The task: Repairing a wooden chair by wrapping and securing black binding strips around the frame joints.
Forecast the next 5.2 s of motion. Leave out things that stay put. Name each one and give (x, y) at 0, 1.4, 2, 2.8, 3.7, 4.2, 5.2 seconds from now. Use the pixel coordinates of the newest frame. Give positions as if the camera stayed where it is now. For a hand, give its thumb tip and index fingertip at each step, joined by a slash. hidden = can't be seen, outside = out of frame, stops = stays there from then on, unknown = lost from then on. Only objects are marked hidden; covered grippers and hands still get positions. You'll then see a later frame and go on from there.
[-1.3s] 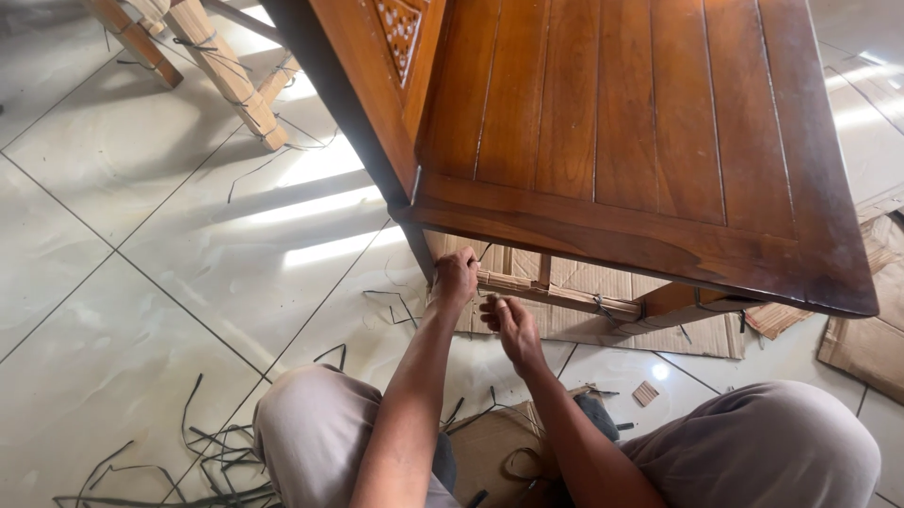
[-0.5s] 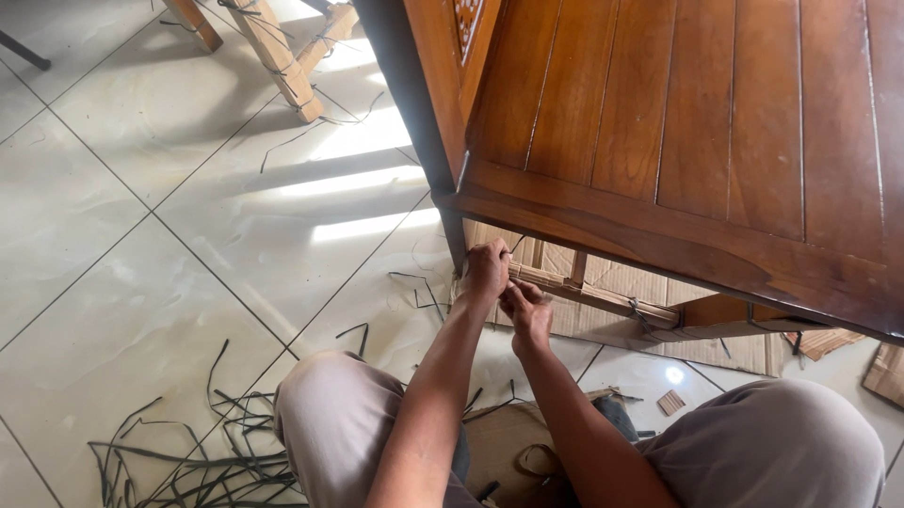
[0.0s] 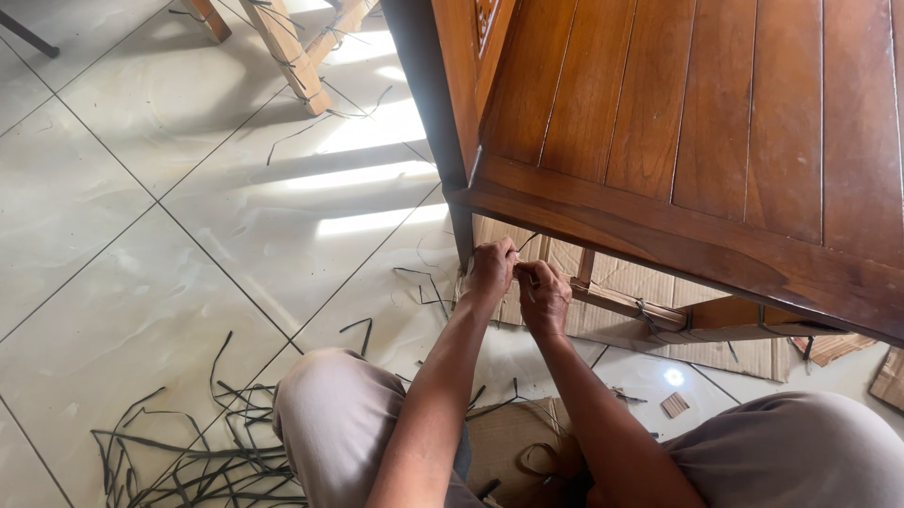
right hand: (519, 270)/(518, 267) (520, 257)/(519, 252) (525, 258)/(531, 252) (526, 257)/(534, 249) (519, 261)/(518, 254) (518, 257)/(519, 260) (516, 271)/(518, 270)

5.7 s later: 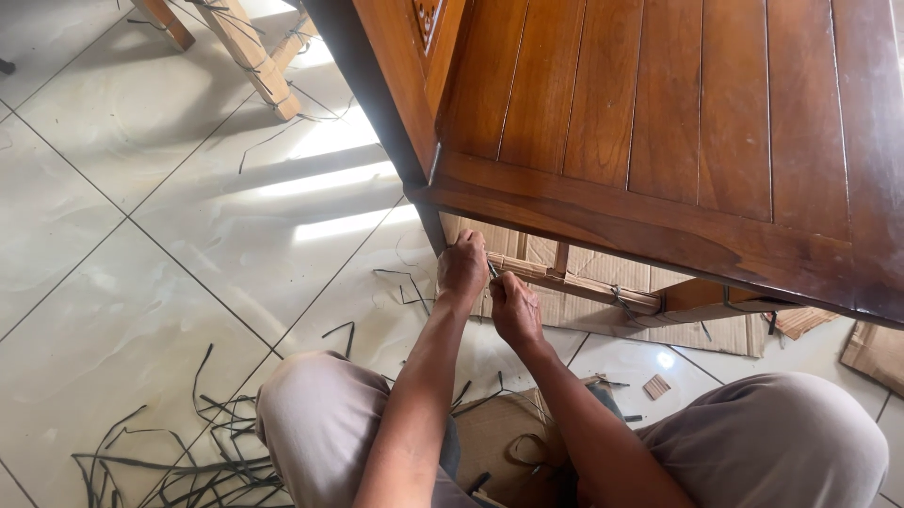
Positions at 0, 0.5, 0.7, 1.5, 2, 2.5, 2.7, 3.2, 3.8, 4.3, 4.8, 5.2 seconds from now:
black binding strip: hidden hidden hidden hidden (460, 343) (396, 343) (368, 365) (425, 373) (458, 374) (534, 350) (570, 340) (551, 305)
left hand: (477, 249)/(480, 249) (485, 253)/(482, 254) (485, 252)/(482, 255) (455, 294)/(459, 285) (461, 358)/(468, 351) (401, 349)/(394, 345) (374, 365)/(366, 363) (414, 368)/(413, 365) (420, 356)/(420, 341) (533, 345)/(541, 335) (529, 281)/(533, 264) (528, 281)/(540, 265)
right hand: (493, 287)/(494, 287) (495, 296)/(493, 298) (492, 300)/(491, 302) (499, 369)/(499, 368) (485, 376)/(483, 375) (476, 379)/(474, 378) (448, 407)/(437, 389) (451, 402)/(446, 378) (497, 398)/(494, 400) (536, 353)/(529, 354) (567, 343)/(566, 348) (556, 312)/(552, 309)

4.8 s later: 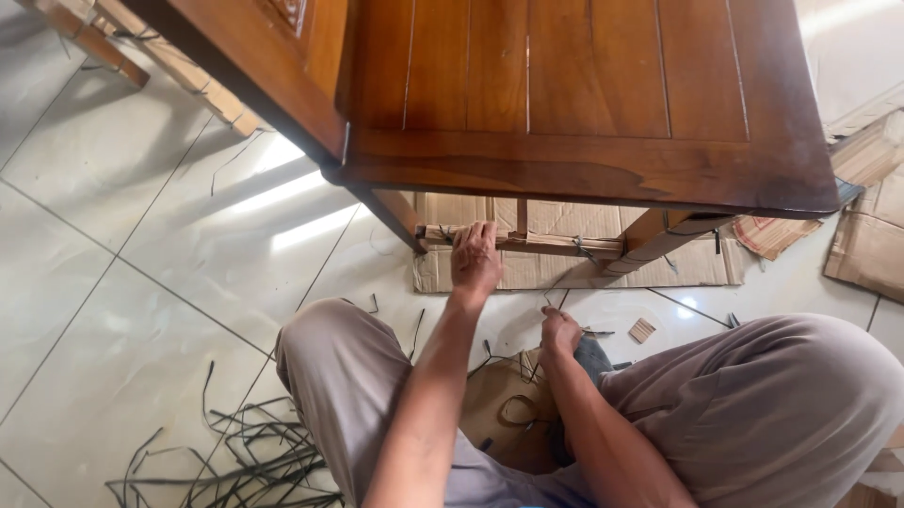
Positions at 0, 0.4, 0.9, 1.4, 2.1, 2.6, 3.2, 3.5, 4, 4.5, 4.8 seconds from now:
black binding strip: (548, 302) (518, 270) (502, 273) (501, 269) (485, 259) (489, 231) (504, 228) (498, 235) (498, 246) (491, 249) (488, 250)
left hand: (494, 250)/(495, 233) (492, 250)/(500, 233) (496, 260)/(494, 245) (495, 243)/(494, 248) (491, 221)/(490, 230) (485, 225)/(483, 225) (494, 240)/(494, 221) (492, 227)/(488, 226) (494, 224)/(493, 227) (488, 216)/(491, 221) (485, 219)/(487, 225)
right hand: (544, 305)/(546, 310) (523, 275)/(521, 273) (507, 255)/(505, 253) (504, 262)/(505, 258) (481, 278)/(473, 273) (502, 218)/(505, 221) (525, 223)/(534, 227) (523, 231)/(522, 231) (487, 267)/(505, 254) (492, 264)/(491, 267) (491, 269)/(489, 269)

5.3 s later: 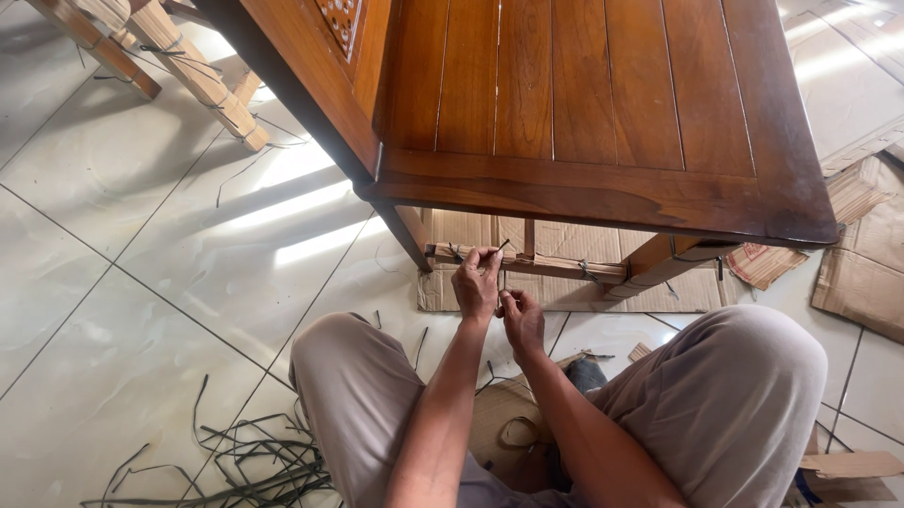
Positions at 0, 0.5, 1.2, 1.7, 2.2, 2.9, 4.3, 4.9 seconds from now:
black binding strip: (503, 272) (503, 268) (503, 268) (504, 266) (505, 268) (505, 257) (504, 250) (503, 250)
left hand: (499, 252)/(499, 253) (499, 272)/(498, 276) (505, 281)/(504, 283) (509, 282)/(507, 280) (513, 288)/(508, 291) (497, 264)/(495, 269) (501, 253)/(504, 252) (491, 243)/(501, 239)
right hand: (503, 292)/(498, 294) (512, 291)/(505, 291) (523, 281)/(520, 282) (505, 267)/(508, 273) (514, 269)/(514, 275) (510, 263)/(507, 259) (513, 256)/(511, 254) (506, 257)/(501, 255)

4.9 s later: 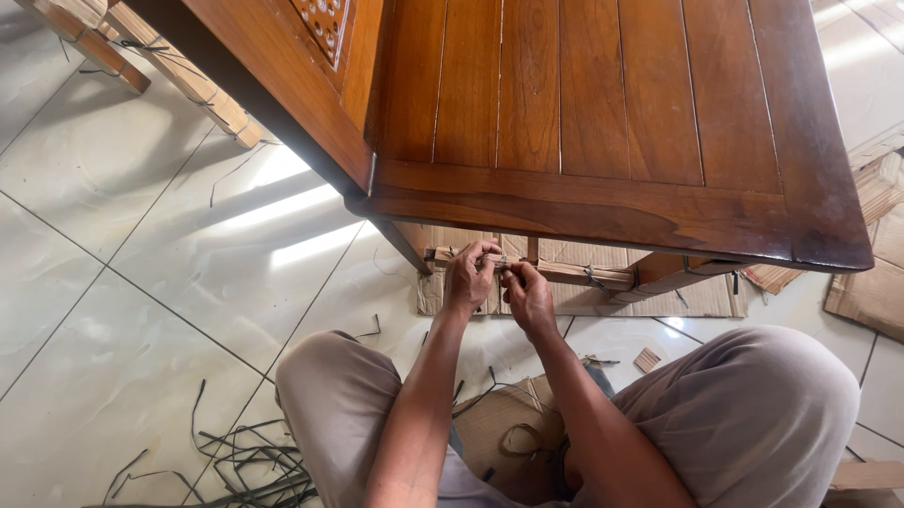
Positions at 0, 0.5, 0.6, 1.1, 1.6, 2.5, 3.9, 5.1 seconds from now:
right hand: (507, 273)/(501, 270) (508, 272)/(504, 270) (507, 272)/(503, 271) (507, 285)/(504, 282) (507, 285)/(507, 285) (508, 288)/(510, 289) (497, 266)/(498, 266) (505, 265)/(511, 263)

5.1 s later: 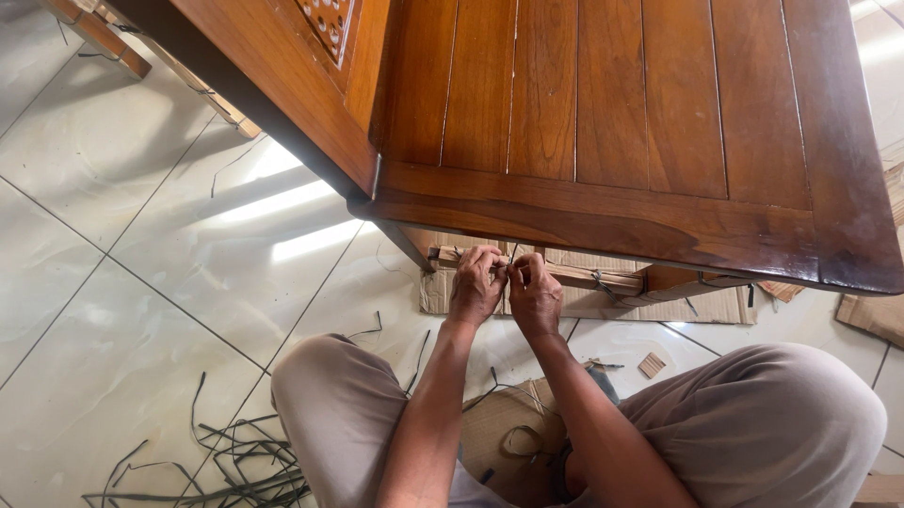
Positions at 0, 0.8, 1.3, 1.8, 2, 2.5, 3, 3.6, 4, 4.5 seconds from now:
right hand: (512, 268)/(518, 266) (511, 269)/(510, 267) (511, 271)/(508, 269) (511, 269)/(509, 268) (511, 269)/(509, 268) (512, 270)/(510, 267) (519, 288)/(517, 286) (521, 292)/(521, 292) (512, 295)/(513, 301) (512, 300)/(512, 304)

